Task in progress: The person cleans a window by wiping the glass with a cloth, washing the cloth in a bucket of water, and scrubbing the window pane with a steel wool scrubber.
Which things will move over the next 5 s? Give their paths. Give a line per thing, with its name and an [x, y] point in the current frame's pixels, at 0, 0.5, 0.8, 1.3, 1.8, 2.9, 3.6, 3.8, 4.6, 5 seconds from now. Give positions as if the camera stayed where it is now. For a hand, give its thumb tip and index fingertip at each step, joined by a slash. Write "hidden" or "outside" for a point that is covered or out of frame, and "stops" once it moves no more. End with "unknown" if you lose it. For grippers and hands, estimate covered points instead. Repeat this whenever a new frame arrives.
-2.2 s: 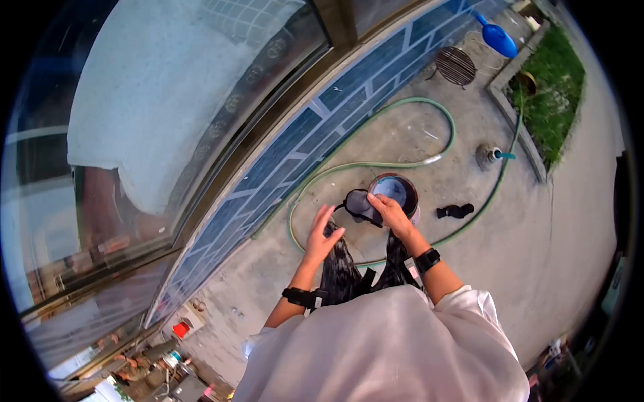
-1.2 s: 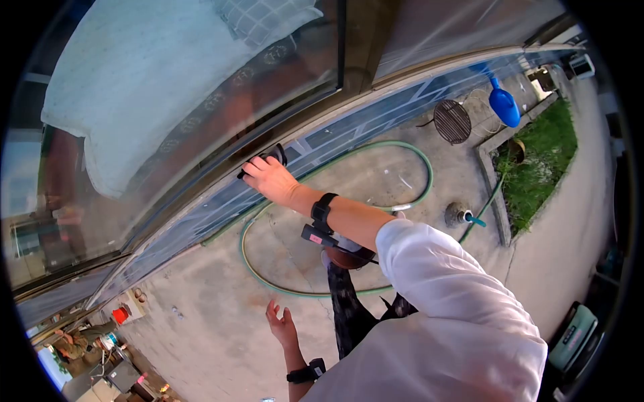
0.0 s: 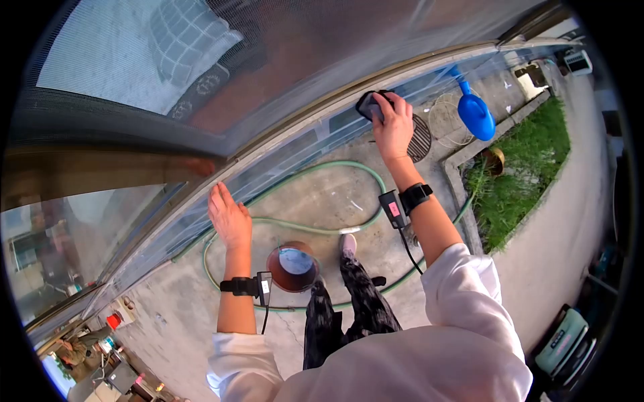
grey and pink cleaning cloth: [371, 105] [394, 95] [416, 88] [495, 53] [490, 60] [416, 84] [266, 176] [274, 168] [295, 288] [287, 299]
left hand: [239, 204]/[219, 182] [238, 205]/[221, 181] [237, 207]/[220, 183] [234, 216]/[212, 190] [229, 219]/[207, 195] [234, 215]/[218, 185] [231, 201]/[224, 188] [231, 203]/[223, 186] [292, 298]/[295, 294] [278, 303]/[279, 301]
right hand: [370, 116]/[368, 97] [391, 105]/[390, 88] [421, 100]/[420, 78] [491, 51]/[497, 49] [491, 57]/[490, 52] [413, 81]/[422, 72] [267, 169]/[274, 146] [266, 163]/[276, 142] [295, 281]/[296, 275] [289, 304]/[292, 302]

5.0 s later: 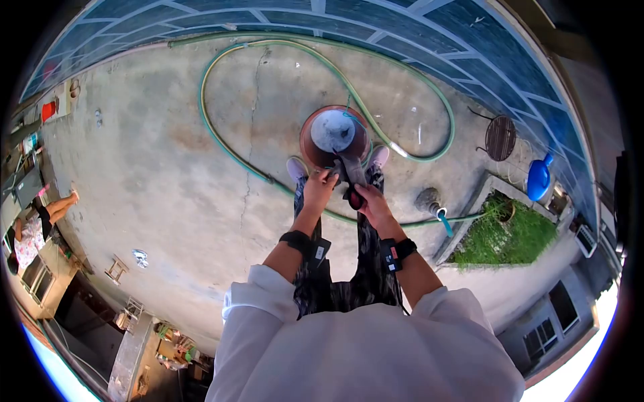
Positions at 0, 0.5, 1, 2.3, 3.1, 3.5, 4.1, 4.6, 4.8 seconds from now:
grey and pink cleaning cloth: [351, 177] [331, 147] [332, 136] [335, 136] [343, 174] [346, 177] [337, 168] [341, 175] [344, 180]
left hand: [335, 174]/[331, 170] [321, 157]/[315, 154] [328, 152]/[328, 139] [330, 138]/[322, 136] [331, 162]/[341, 162] [350, 174]/[354, 172] [358, 181]/[352, 174] [340, 174]/[353, 174] [346, 178]/[357, 178]
right hand: [355, 186]/[351, 184] [343, 151]/[345, 144] [338, 142]/[339, 136] [341, 139]/[342, 132] [343, 158]/[345, 148] [337, 156]/[337, 155] [330, 152]/[333, 152] [339, 156]/[324, 152] [334, 155]/[329, 156]

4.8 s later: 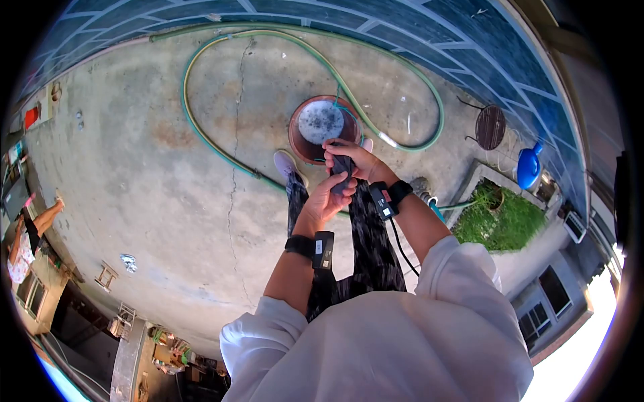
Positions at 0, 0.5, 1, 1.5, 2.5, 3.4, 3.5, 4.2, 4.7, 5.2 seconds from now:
grey and pink cleaning cloth: [341, 172] [336, 163] [328, 160] [329, 163] [440, 260] [470, 217] [490, 214] [461, 237] [244, 177] hidden
left hand: [344, 169]/[354, 169] [355, 169]/[349, 175] [342, 163]/[329, 169] [340, 167]/[329, 170] [425, 267]/[442, 247] [484, 222]/[462, 191] [521, 267]/[507, 224] [469, 190]/[457, 158] [187, 47]/[206, 65] unknown
right hand: [330, 146]/[324, 147] [317, 141]/[316, 145] [318, 137]/[321, 139] [321, 139]/[326, 141] [420, 227]/[440, 198] [489, 222]/[484, 198] [481, 209]/[471, 190] [531, 248]/[484, 213] [424, 231]/[195, 194] unknown

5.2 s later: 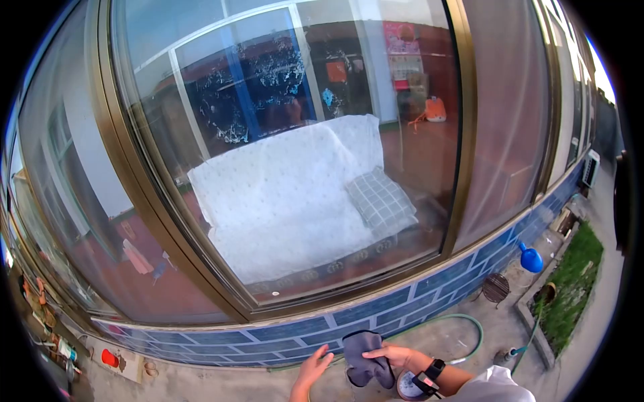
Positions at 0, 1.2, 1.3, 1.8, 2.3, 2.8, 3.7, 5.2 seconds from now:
grey and pink cleaning cloth: [366, 359] [299, 298] [303, 307] [275, 305] [259, 302] [260, 313] [244, 338] [243, 343]
left hand: [331, 354]/[330, 353] [249, 296]/[278, 295] [261, 303]/[280, 305] [248, 303]/[245, 291] [229, 317]/[227, 310] [237, 316]/[241, 313] [227, 332]/[239, 325] [226, 336]/[237, 330]
right hand: [365, 352]/[357, 352] [328, 269]/[324, 252] [329, 273]/[326, 256] [306, 302]/[302, 291] [278, 285]/[281, 284] [237, 288]/[244, 292] [213, 179]/[200, 166] [447, 332]/[449, 329]

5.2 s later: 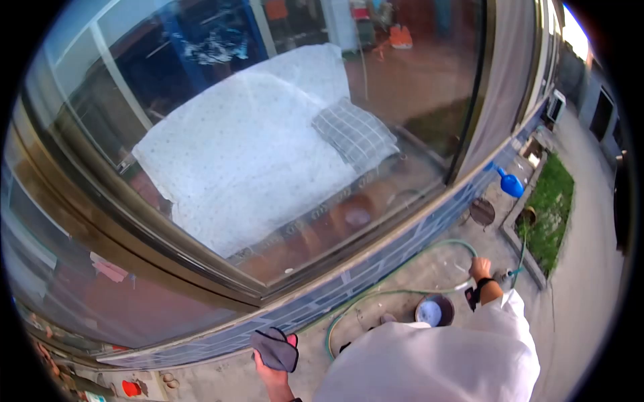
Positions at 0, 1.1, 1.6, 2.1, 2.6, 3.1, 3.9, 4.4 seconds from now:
grey and pink cleaning cloth: [276, 349] [379, 235] [293, 325] [257, 262] outside [417, 83] [358, 319] [320, 364]
left hand: [253, 349]/[261, 336] [344, 222]/[354, 215] [274, 331]/[283, 316] [225, 274]/[231, 242] [362, 100]/[362, 44] [366, 98]/[380, 60] [361, 315]/[353, 311] [325, 361]/[314, 357]
right hand: [468, 266]/[468, 263] [398, 242]/[394, 194] [319, 22]/outside [321, 250]/[267, 171] [422, 7]/outside [422, 91]/[424, 70] [428, 318]/[428, 319] [418, 318]/[418, 313]

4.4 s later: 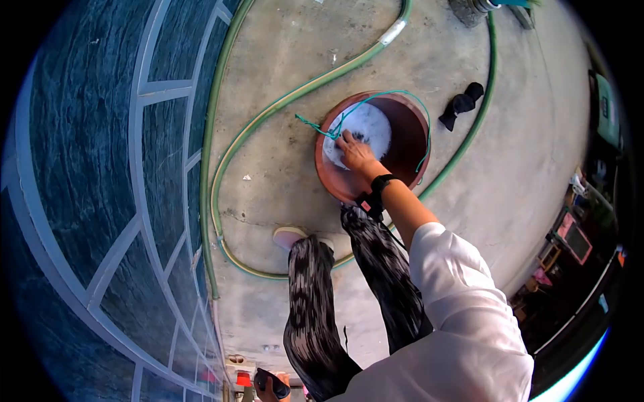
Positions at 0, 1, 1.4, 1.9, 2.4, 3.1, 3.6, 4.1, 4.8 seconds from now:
grey and pink cleaning cloth: [270, 383] [272, 394] outside outside outside outside outside hidden hidden
steel wool scrubber: [357, 140] [391, 164] [518, 275] hidden hidden hidden hidden hidden hidden
left hand: [269, 378]/[256, 373] [270, 390]/[259, 383] outside outside outside outside outside unknown
right hand: [343, 157]/[335, 141] [388, 167]/[395, 161] [511, 286]/[520, 263] unknown

